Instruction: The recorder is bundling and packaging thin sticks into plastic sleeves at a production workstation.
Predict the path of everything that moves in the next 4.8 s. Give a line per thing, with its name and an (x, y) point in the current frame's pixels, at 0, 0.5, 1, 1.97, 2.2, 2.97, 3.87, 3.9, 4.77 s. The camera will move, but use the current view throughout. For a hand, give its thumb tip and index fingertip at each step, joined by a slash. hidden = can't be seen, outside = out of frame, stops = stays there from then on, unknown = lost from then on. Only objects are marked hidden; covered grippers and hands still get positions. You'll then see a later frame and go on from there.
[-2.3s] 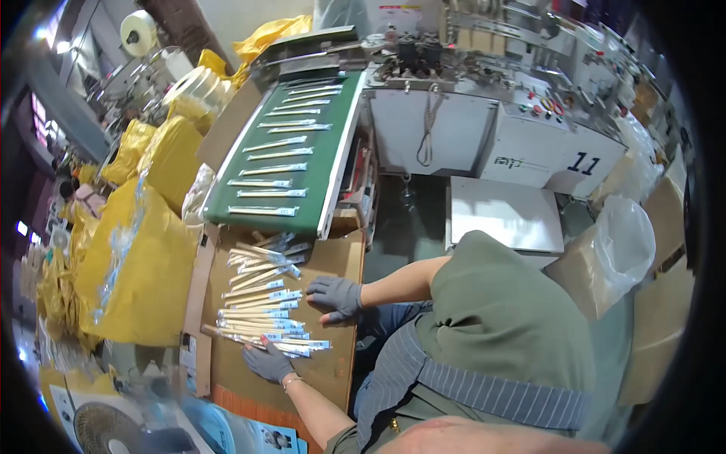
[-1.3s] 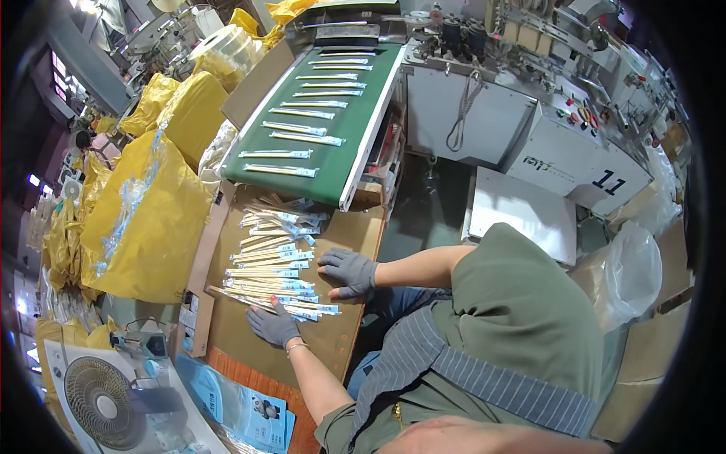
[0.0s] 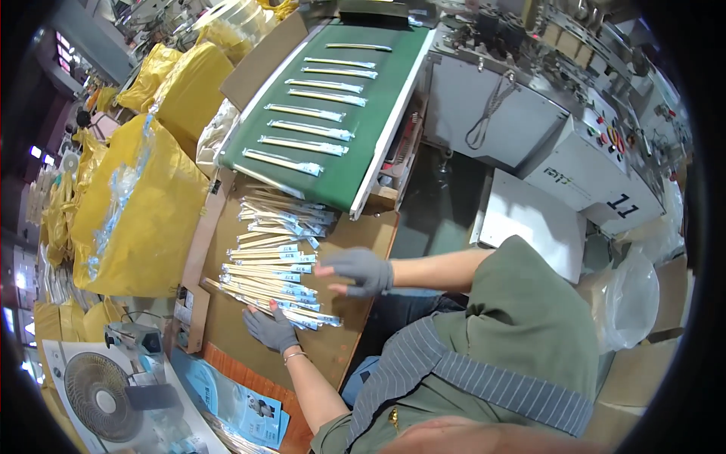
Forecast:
bundle of wrapped chopsticks: (272, 268) (272, 268) (268, 270) (214, 322) (253, 332) (339, 390) (356, 378) (356, 380) (261, 406)
blue panda plastic sleeve: (233, 397) (233, 397) (233, 397) (233, 397) (233, 397) (233, 405) (265, 385) (266, 383) (260, 403)
left hand: (270, 302)/(246, 308) (278, 303)/(253, 306) (275, 300)/(251, 305) (263, 333)/(221, 321) (291, 332)/(249, 313) (277, 424)/(267, 421) (314, 363)/(311, 369) (320, 366)/(316, 373) (224, 412)/(234, 419)
right hand: (334, 286)/(319, 268) (345, 73)/(364, 56) (267, 223)/(264, 193) (244, 340)/(208, 292) (273, 349)/(225, 301) (293, 359)/(303, 363) (300, 351)/(297, 354) (304, 349)/(301, 355) (244, 324)/(243, 326)

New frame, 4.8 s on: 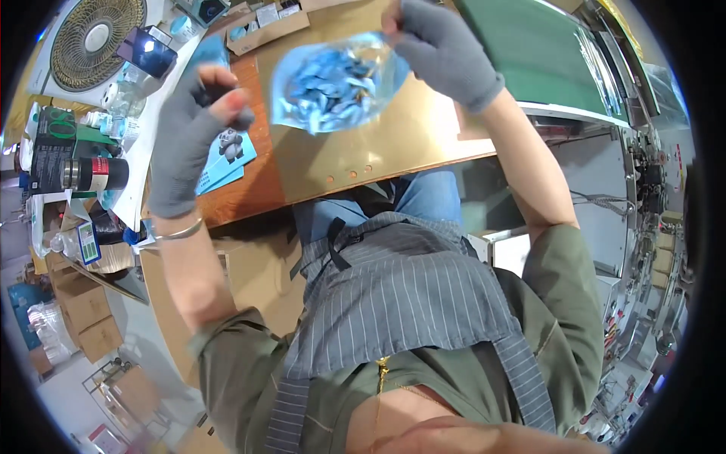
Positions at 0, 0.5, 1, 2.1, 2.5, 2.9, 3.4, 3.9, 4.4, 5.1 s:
bundle of wrapped chopsticks: (332, 87) (199, 209) (232, 287) (196, 299) stops
blue panda plastic sleeve: (335, 85) (240, 230) (226, 289) (198, 295) stops
bundle of wrapped chopsticks: (601, 74) (601, 74) (601, 74) (601, 74) (601, 74) (601, 74) (601, 74) (601, 74) (601, 74) (368, 65)
blue panda plastic sleeve: (221, 142) (221, 142) (221, 142) (221, 142) (215, 117) (213, 110) (227, 121) (236, 123) stops
left hand: (236, 81)/(228, 104) (212, 213)/(243, 198) (229, 307)/(226, 311) (248, 170)/(216, 153) (232, 167)/(229, 168) (215, 148)/(211, 156) (305, 120)/(283, 104) unknown
right hand: (400, 32)/(394, 32) (310, 276)/(278, 282) (311, 179)/(289, 160) (380, 150)/(385, 124) (377, 150)/(383, 123) (379, 149)/(384, 123) (377, 150)/(383, 125) (378, 148)/(383, 123) (369, 110)/(392, 74) (392, 72)/(393, 63)

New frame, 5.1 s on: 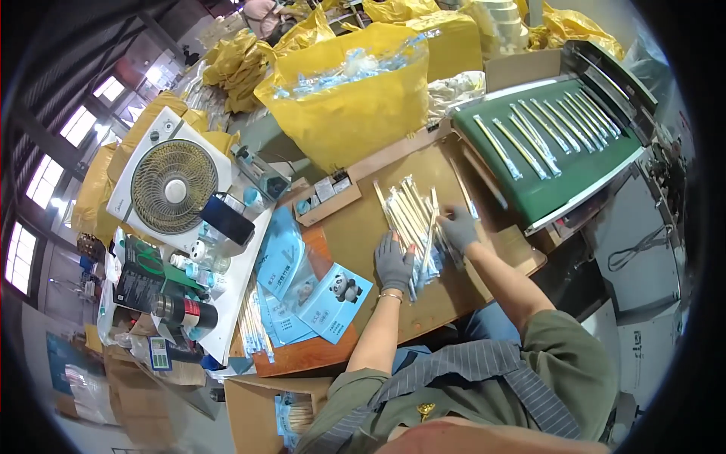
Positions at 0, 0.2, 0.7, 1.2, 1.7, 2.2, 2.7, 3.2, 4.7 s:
left hand: (412, 246)/(393, 232) (411, 247)/(391, 232) (424, 254)/(395, 232) (400, 245)/(385, 231) (401, 241)/(383, 225) (403, 241)/(383, 226) (403, 242)/(385, 226) (401, 245)/(382, 229) (231, 207)/(194, 227)
right hand: (437, 222)/(436, 212) (465, 250)/(470, 239) (470, 271)/(472, 262) (462, 270)/(466, 260) (456, 268)/(461, 258) (458, 268)/(463, 258) (461, 268)/(464, 258) (461, 269)/(464, 260) (478, 268)/(479, 257)

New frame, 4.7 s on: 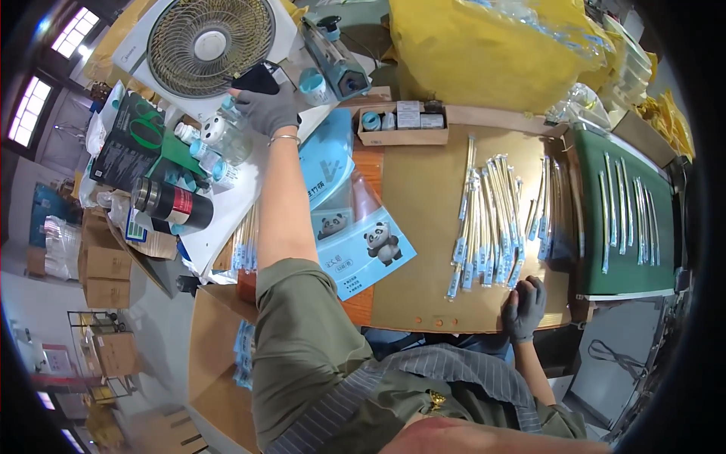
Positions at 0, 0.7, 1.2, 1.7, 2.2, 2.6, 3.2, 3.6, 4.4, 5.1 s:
bundle of wrapped chopsticks: (493, 221) (493, 221) (493, 221) (496, 212) (507, 180) (478, 250) (461, 363) (461, 365) (445, 363) (433, 357)
blue panda plastic sleeve: (346, 216) (346, 216) (346, 216) (346, 216) (346, 216) (346, 216) (338, 219) (348, 238) (362, 241) (402, 275)
left hand: (283, 84)/(225, 94) (484, 254)/(466, 220) (470, 246)/(454, 214) (497, 191)/(478, 190) (510, 231)/(501, 194) (475, 283)/(481, 249) (356, 279)/(350, 259) (358, 302)/(360, 288) (381, 275)/(368, 275) (415, 329)/(420, 313)
right hand: (519, 293)/(525, 284) (541, 295)/(550, 281) (607, 205)/(616, 201) (514, 189)/(539, 191) (512, 220)/(510, 172) (472, 284)/(496, 217) (465, 311)/(457, 313) (471, 314)/(460, 313) (437, 319)/(418, 287) (428, 299)/(417, 299)

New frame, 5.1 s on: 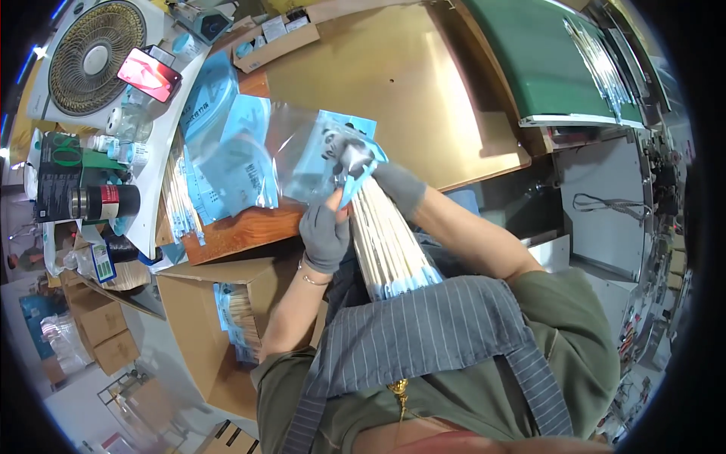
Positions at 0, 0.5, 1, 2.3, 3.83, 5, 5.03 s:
bundle of wrapped chopsticks: (386, 238) (339, 158) (310, 190) (241, 329) hidden hidden hidden
blue panda plastic sleeve: (301, 153) (341, 161) (307, 207) (235, 328) hidden hidden hidden
bundle of wrapped chopsticks: (598, 66) (598, 66) (598, 66) (598, 66) (409, 91) (400, 82) (400, 82)
blue panda plastic sleeve: (227, 170) (227, 170) (227, 170) (315, 135) (278, 140) stops
left hand: (344, 208)/(340, 187) (286, 129)/(289, 124) (281, 164)/(300, 153) (374, 180)/(343, 150) (366, 97)/(345, 80) (377, 97)/(349, 79) (376, 97)/(349, 79)
right hand: (348, 175)/(339, 181) (383, 111)/(385, 98) (305, 159)/(308, 157) (422, 193)/(428, 159) (430, 155)/(442, 135) stops

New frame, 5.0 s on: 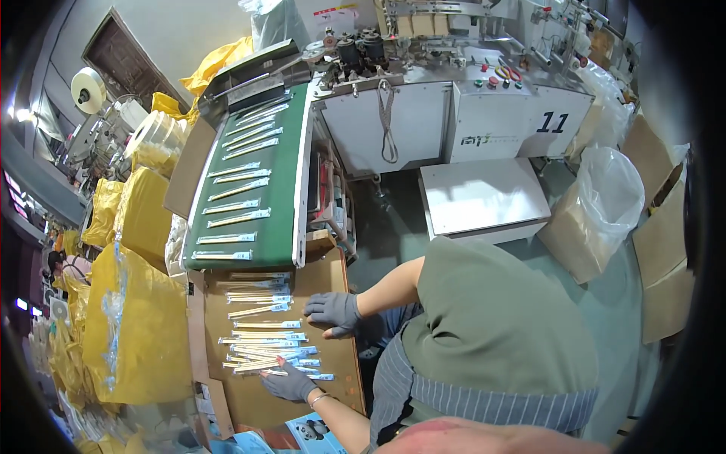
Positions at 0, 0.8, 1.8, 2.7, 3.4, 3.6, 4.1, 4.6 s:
left hand: (277, 360)/(259, 373) (277, 361)/(259, 374) (277, 360)/(260, 374) (280, 361)/(261, 375) (282, 365)/(262, 376) (287, 367)/(265, 379) (290, 365)/(266, 376) (286, 356)/(265, 373)

